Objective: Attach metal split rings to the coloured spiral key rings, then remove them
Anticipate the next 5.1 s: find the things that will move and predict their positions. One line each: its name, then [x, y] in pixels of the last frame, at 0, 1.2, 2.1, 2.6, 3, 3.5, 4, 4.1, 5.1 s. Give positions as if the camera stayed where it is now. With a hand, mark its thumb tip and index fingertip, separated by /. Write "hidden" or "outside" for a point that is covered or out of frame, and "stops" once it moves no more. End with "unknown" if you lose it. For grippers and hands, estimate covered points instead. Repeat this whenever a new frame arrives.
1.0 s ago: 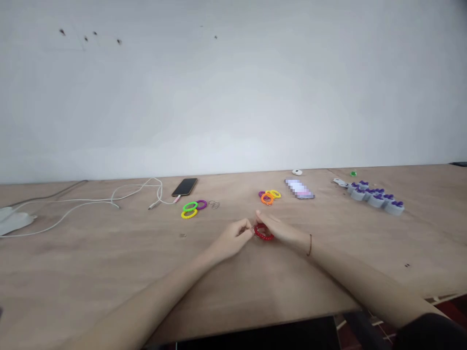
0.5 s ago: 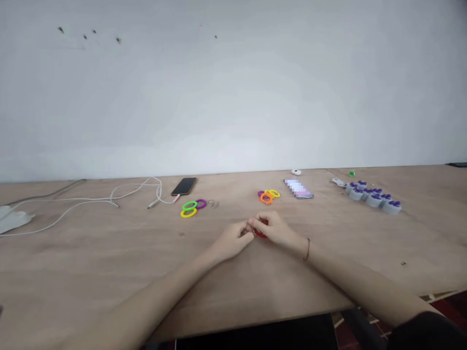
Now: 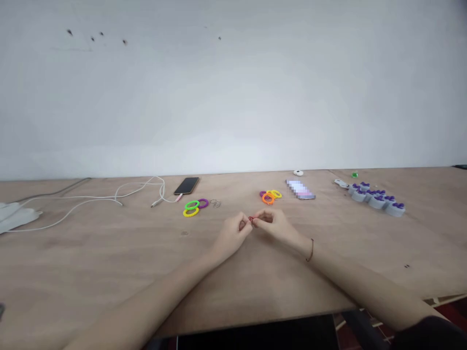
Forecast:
red spiral key ring: [253, 221] [259, 226] [253, 230] [261, 227] [262, 229] [261, 223] [263, 228] [265, 228] [253, 215]
left hand: [249, 224]/[248, 230] [253, 221]/[255, 223] [254, 224]/[254, 224] [254, 223]/[257, 220] [255, 225]/[256, 225] [255, 226]/[255, 226] [255, 227]/[257, 224] [256, 227]/[256, 225] [255, 223]/[256, 219]
right hand: [254, 221]/[252, 222] [257, 220]/[250, 221] [258, 223]/[260, 228] [256, 221]/[258, 228] [259, 225]/[261, 232] [263, 224]/[265, 230] [259, 227]/[254, 227] [260, 227]/[255, 227] [260, 218]/[258, 226]

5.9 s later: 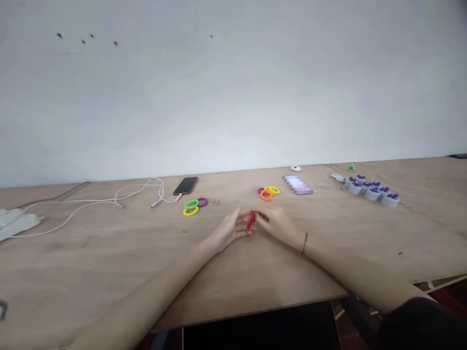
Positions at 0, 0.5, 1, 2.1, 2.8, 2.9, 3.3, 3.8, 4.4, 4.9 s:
red spiral key ring: [251, 220] [246, 223] [222, 204] [200, 210] stops
yellow spiral key ring: [273, 190] [273, 190] [273, 190] [273, 190] [273, 190] [273, 190] [273, 190] [273, 191] [280, 192] [253, 219]
metal split ring: [256, 217] [255, 216] [249, 218] [217, 202] hidden hidden hidden hidden hidden hidden
left hand: [242, 207]/[253, 214] [249, 219]/[253, 216] [224, 199]/[225, 199] [198, 204]/[204, 202] [233, 216]/[237, 216] [235, 219]/[239, 218] [233, 218]/[239, 210] [234, 218]/[241, 212] [235, 218]/[240, 213] [251, 222]/[250, 212]
right hand: [257, 215]/[251, 217] [258, 217]/[252, 217] [253, 223]/[246, 219] [221, 200]/[217, 198] [282, 195]/[278, 192] [286, 192]/[282, 188] [281, 193]/[279, 193] [277, 195]/[278, 190] [282, 186]/[280, 187] [258, 214]/[253, 213]

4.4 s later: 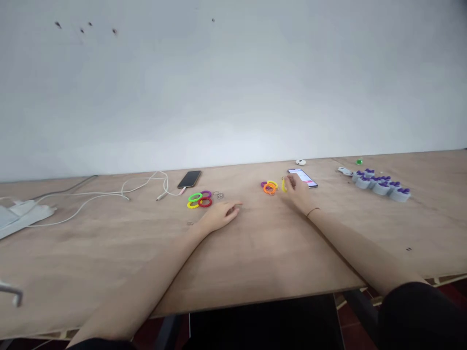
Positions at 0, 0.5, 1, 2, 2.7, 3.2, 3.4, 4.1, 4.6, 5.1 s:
yellow spiral key ring: [284, 185] [257, 212] [250, 214] [248, 219] [248, 212] [248, 211] [250, 210] [249, 213] [250, 213] [246, 213]
left hand: [238, 210]/[243, 205] [254, 214]/[253, 205] [249, 206]/[253, 207] [251, 209]/[250, 214] [254, 212]/[253, 213] [254, 214]/[253, 206] [254, 215]/[256, 208] [254, 218]/[257, 209] [255, 219]/[256, 210] [250, 216]/[253, 208]
right hand: [286, 179]/[284, 180] [262, 206]/[257, 205] [258, 212]/[254, 208] [253, 216]/[249, 211] [256, 212]/[252, 211] [257, 213]/[253, 215] [257, 215]/[256, 217] [257, 216]/[256, 217] [259, 216]/[258, 217] [254, 215]/[250, 215]

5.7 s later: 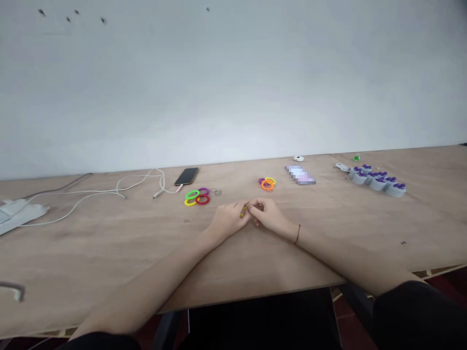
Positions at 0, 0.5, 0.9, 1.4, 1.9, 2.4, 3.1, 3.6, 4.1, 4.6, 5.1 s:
yellow spiral key ring: [244, 210] [248, 212] [251, 213] [256, 215] [259, 213] [257, 213] [255, 206] [256, 206] [254, 210] [254, 215] [257, 215]
left hand: [246, 212]/[247, 207] [250, 211]/[250, 210] [249, 213]/[249, 215] [249, 211]/[249, 216] [252, 216]/[251, 220] [248, 212]/[248, 215] [247, 209]/[248, 213] [246, 209]/[248, 211] [248, 206]/[251, 200] [248, 204]/[251, 204] [252, 210]/[252, 207]
right hand: [249, 209]/[249, 213] [254, 208]/[253, 211] [254, 208]/[254, 213] [254, 198]/[248, 202] [253, 200]/[257, 208] [251, 203]/[256, 210] [251, 207]/[248, 208] [251, 208]/[248, 212] [254, 202]/[249, 209] [254, 207]/[246, 204] [254, 208]/[253, 209]

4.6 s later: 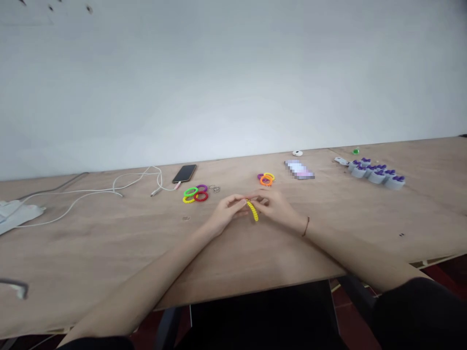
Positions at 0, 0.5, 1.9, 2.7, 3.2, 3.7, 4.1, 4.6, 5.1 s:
yellow spiral key ring: [253, 211] [255, 211] [258, 203] [255, 201] [256, 200] [255, 200] [250, 206] stops
left hand: [246, 200]/[250, 200] [251, 206]/[251, 203] [254, 210]/[255, 200] [254, 210]/[251, 200] [254, 208]/[252, 205] [246, 198]/[246, 191] [253, 205]/[253, 197] [251, 205]/[255, 198] [248, 201]/[253, 198]
right hand: [253, 203]/[244, 200] [253, 204]/[251, 205] [252, 209]/[250, 209] [256, 205]/[254, 209] [255, 205]/[255, 208] [255, 200]/[252, 199] [252, 203]/[248, 203] [253, 205]/[245, 205] [252, 207]/[250, 212]

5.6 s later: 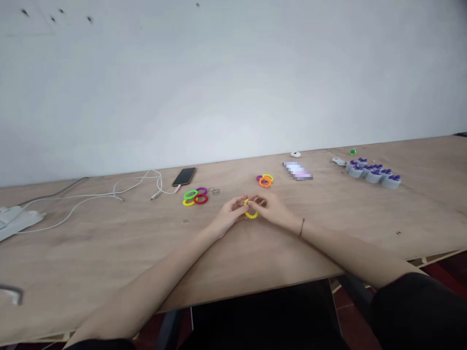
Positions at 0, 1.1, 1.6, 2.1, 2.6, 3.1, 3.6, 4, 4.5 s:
yellow spiral key ring: [250, 209] [190, 189] [193, 188] [197, 191] stops
orange spiral key ring: [265, 182] [265, 182] [265, 182] [265, 182] [265, 182] [265, 182] [265, 184] [244, 200] [246, 209]
metal split ring: hidden [229, 199] [216, 192] stops
left hand: [249, 205]/[250, 199] [188, 185]/[189, 186] [192, 184]/[192, 185] [191, 184]/[192, 185] [234, 201]/[238, 202] [237, 205]/[239, 207] [236, 205]/[238, 206] [241, 206]/[244, 196] [244, 202]/[248, 201]
right hand: [251, 203]/[247, 203] [231, 198]/[229, 197] [219, 190]/[218, 192] [220, 188]/[219, 194] [260, 197]/[261, 202] [273, 187]/[274, 190] [268, 188]/[268, 191] [255, 200]/[248, 199] [251, 204]/[247, 201]

